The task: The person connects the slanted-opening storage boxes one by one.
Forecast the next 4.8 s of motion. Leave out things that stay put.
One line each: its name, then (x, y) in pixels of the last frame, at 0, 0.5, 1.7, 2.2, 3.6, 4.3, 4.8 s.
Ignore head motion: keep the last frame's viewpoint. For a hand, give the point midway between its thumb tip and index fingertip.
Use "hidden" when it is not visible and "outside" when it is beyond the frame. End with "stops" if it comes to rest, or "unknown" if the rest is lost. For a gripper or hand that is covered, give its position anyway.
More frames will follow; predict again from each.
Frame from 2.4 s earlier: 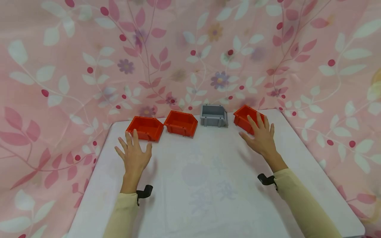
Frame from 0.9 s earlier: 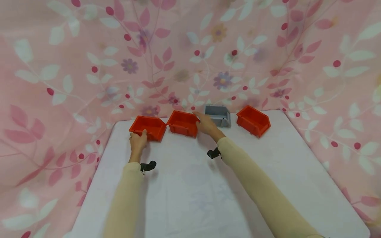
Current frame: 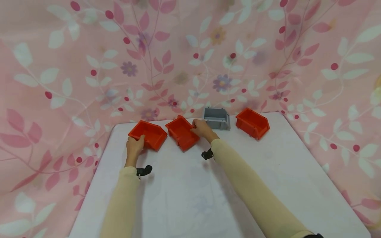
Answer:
red storage box: (149, 135) (152, 142) (178, 166) (181, 167) (183, 169) stops
red storage box: (182, 133) (186, 132) (215, 159) (216, 160) (208, 157) stops
left hand: (134, 137) (138, 141) (162, 157) (168, 158) (172, 161) stops
right hand: (191, 130) (196, 132) (226, 160) (224, 148) (215, 144) (200, 140) (183, 146)

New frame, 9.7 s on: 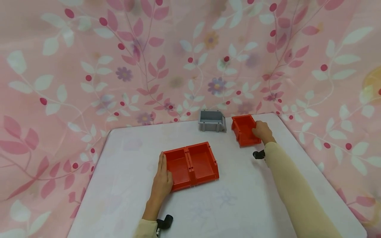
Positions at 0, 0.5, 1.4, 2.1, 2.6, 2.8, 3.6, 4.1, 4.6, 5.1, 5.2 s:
red storage box: (246, 130) (246, 131) (244, 132) (232, 140) (226, 150) (225, 152) (224, 156) stops
right hand: (254, 129) (255, 129) (253, 126) (240, 131) (233, 140) (232, 142) (232, 146) (218, 138) (198, 141) (198, 144) (198, 145)

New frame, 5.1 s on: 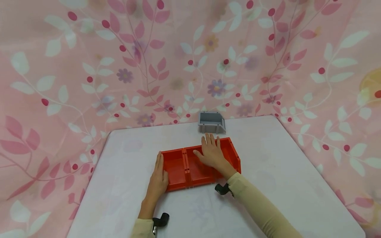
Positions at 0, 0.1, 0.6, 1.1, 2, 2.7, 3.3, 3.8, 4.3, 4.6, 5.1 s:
red storage box: (199, 166) (199, 166) (199, 166) (199, 166) (199, 166) (199, 166) (199, 166) (199, 166) (197, 165) (194, 163) (192, 163)
red storage box: (226, 159) (225, 159) (224, 161) (225, 161) (224, 161) (224, 161) (224, 161) (224, 161) (222, 161) (219, 160) (217, 159)
gray storage box: (211, 122) (211, 122) (211, 122) (211, 122) (214, 127) (218, 130) (230, 129) (233, 122) (235, 119) (237, 123) (241, 132)
right hand: (197, 145) (197, 146) (197, 148) (198, 147) (216, 129) (227, 126) (239, 129) (243, 124) (244, 120) (247, 125) (251, 135)

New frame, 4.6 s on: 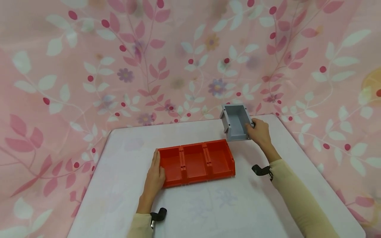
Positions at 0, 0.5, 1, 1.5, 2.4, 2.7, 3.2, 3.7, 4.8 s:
gray storage box: (237, 122) (241, 132) (243, 143) (243, 147) (242, 149) (243, 149) (242, 149) (246, 148) (246, 149)
right hand: (247, 124) (251, 134) (254, 144) (254, 148) (254, 149) (253, 150) (231, 131) (222, 135) (221, 136)

